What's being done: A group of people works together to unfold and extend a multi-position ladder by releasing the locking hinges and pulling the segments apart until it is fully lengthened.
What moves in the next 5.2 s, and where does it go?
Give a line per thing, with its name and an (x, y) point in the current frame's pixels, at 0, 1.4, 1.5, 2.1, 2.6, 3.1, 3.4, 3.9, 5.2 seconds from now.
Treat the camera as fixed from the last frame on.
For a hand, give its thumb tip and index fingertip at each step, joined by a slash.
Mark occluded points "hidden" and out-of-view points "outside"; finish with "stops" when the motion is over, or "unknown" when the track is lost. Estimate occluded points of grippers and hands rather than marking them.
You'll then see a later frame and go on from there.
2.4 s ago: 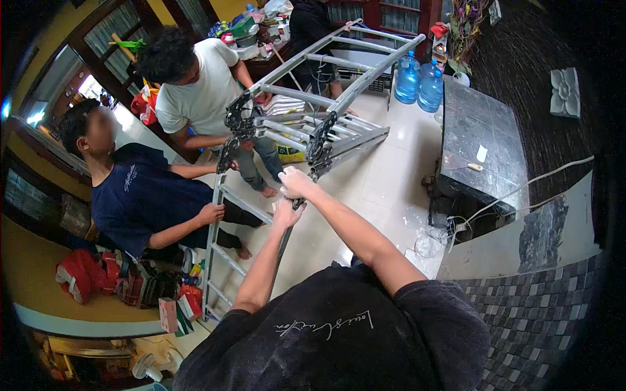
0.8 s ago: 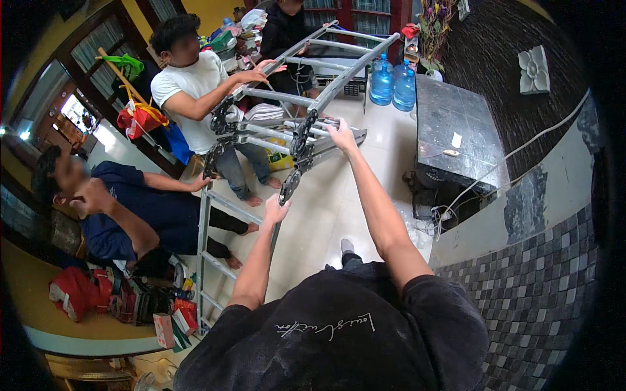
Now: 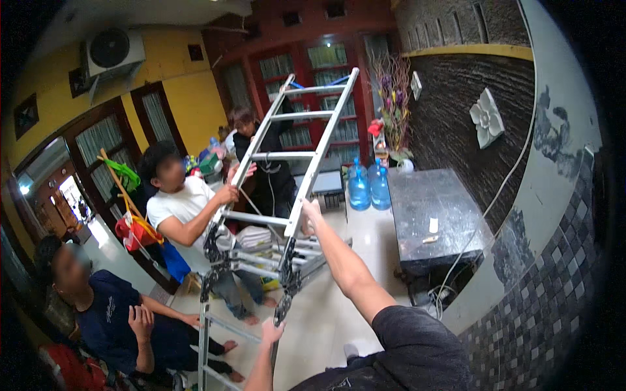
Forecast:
right hand: (299, 197)/(307, 202) (279, 178)/(281, 181) (279, 179)/(280, 181) (271, 181)/(272, 183) stops

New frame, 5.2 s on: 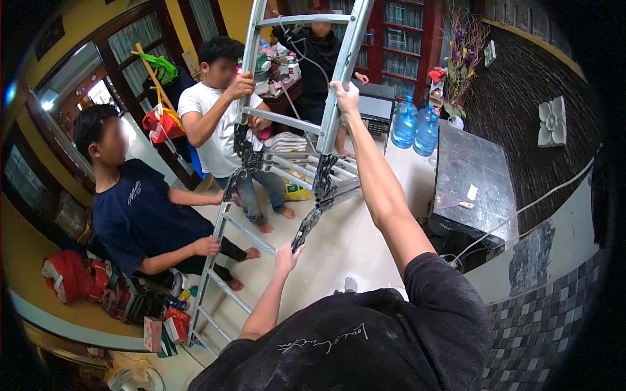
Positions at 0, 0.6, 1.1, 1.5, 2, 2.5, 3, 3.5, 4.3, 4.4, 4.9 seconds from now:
silver folding multi-position ladder: (288, 171) (289, 170) (288, 171) (289, 170) (287, 172) (286, 172) (285, 173) (282, 182) (281, 206) (288, 205) (294, 198)
left hand: (304, 246)/(294, 246) (304, 246)/(296, 245) (304, 247)/(296, 247) (304, 246)/(294, 248) (304, 246)/(293, 247) (305, 245)/(298, 244) (297, 239)/(282, 227) outside (204, 54)/(157, 52) (232, 194)/(203, 185) (299, 313)/(299, 313)
right hand: (333, 83)/(333, 86) (332, 82)/(333, 85) (332, 82)/(334, 85) (333, 82)/(334, 85) (319, 84)/(322, 87) (306, 93)/(308, 92) (298, 102)/(300, 95) (285, 118)/(288, 104) (234, 103)/(247, 83) (233, 111)/(244, 88) (221, 126)/(236, 109)

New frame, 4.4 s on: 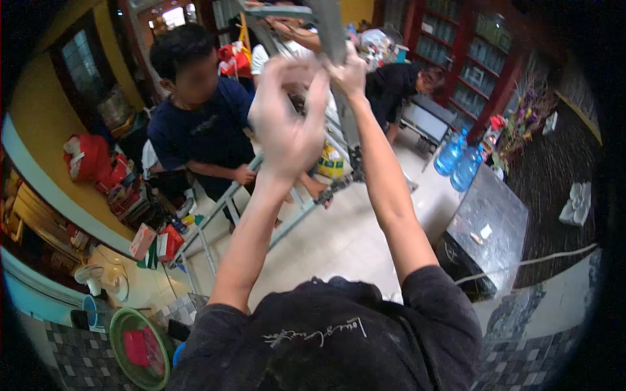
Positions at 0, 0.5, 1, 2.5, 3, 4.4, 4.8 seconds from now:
silver folding multi-position ladder: (335, 145) (342, 141) (340, 144) (344, 141) (343, 142) (349, 142) (350, 142)
left hand: (319, 84)/(303, 71) (298, 253)/(297, 254) (275, 294)/(275, 296) (177, 164)/(165, 153) (125, 167)/(119, 162) (131, 115)/(131, 117) (138, 129)/(134, 122)
right hand: (323, 55)/(337, 44) (309, 62)/(325, 56) (294, 70)/(309, 55) (258, 132)/(263, 108) (245, 158)/(250, 136) (255, 152)/(267, 132) (259, 152)/(264, 130)

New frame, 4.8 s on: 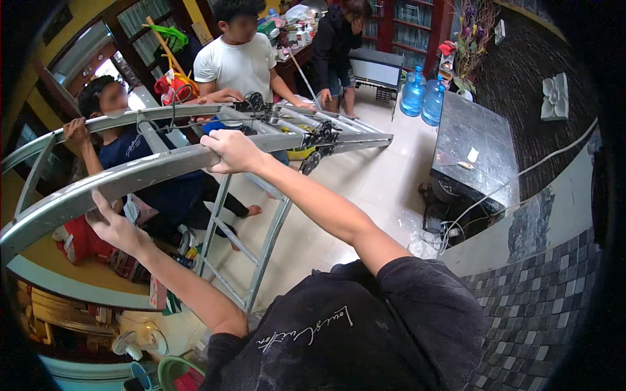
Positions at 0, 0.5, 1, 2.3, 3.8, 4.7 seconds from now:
left hand: (95, 193)/(92, 189) (105, 186)/(101, 181) (106, 190)/(108, 180) (104, 184)/(104, 174) stops

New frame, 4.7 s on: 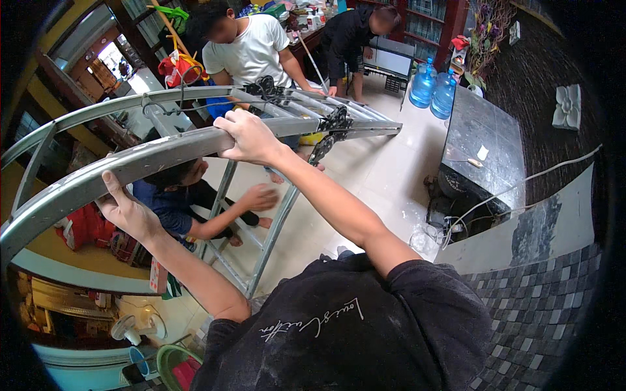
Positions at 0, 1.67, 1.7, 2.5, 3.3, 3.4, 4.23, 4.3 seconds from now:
left hand: (105, 174)/(101, 163) (101, 182)/(100, 175) (99, 182)/(99, 176) (100, 182)/(101, 177) (95, 186)/(100, 175) (94, 188)/(98, 176) (94, 193)/(94, 185) (94, 194)/(97, 186)
right hand: (224, 150)/(221, 129) (317, 190)/(318, 193) (316, 193)/(318, 196) (318, 227)/(323, 228) (280, 227)/(292, 216) (272, 226)/(286, 214) (285, 217)/(291, 215) (295, 203)/(310, 194)

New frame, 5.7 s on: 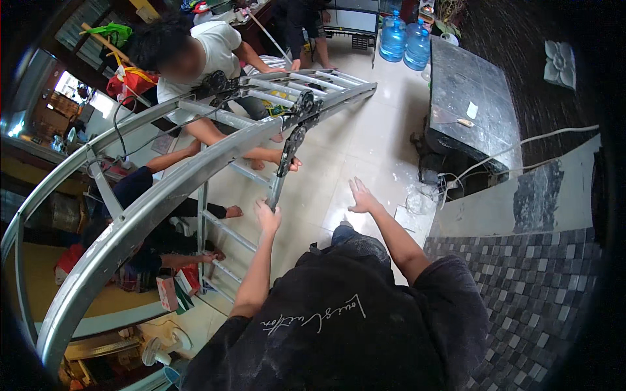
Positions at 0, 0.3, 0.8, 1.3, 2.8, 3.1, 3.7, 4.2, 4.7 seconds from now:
left hand: (278, 207)/(266, 200) (280, 201)/(266, 199) (280, 201)/(268, 200) (279, 203)/(270, 200) (277, 201)/(270, 199) (278, 202)/(269, 200) (280, 203)/(271, 201) (280, 204)/(269, 201) (260, 214)/(250, 208)
right hand: (349, 209)/(351, 179) (365, 233)/(373, 211) (353, 221)/(358, 207) (292, 224)/(289, 207) (376, 274)/(374, 277) (385, 254)/(383, 257) (281, 197)/(285, 191) (269, 194)/(274, 191) (272, 190)/(278, 188)

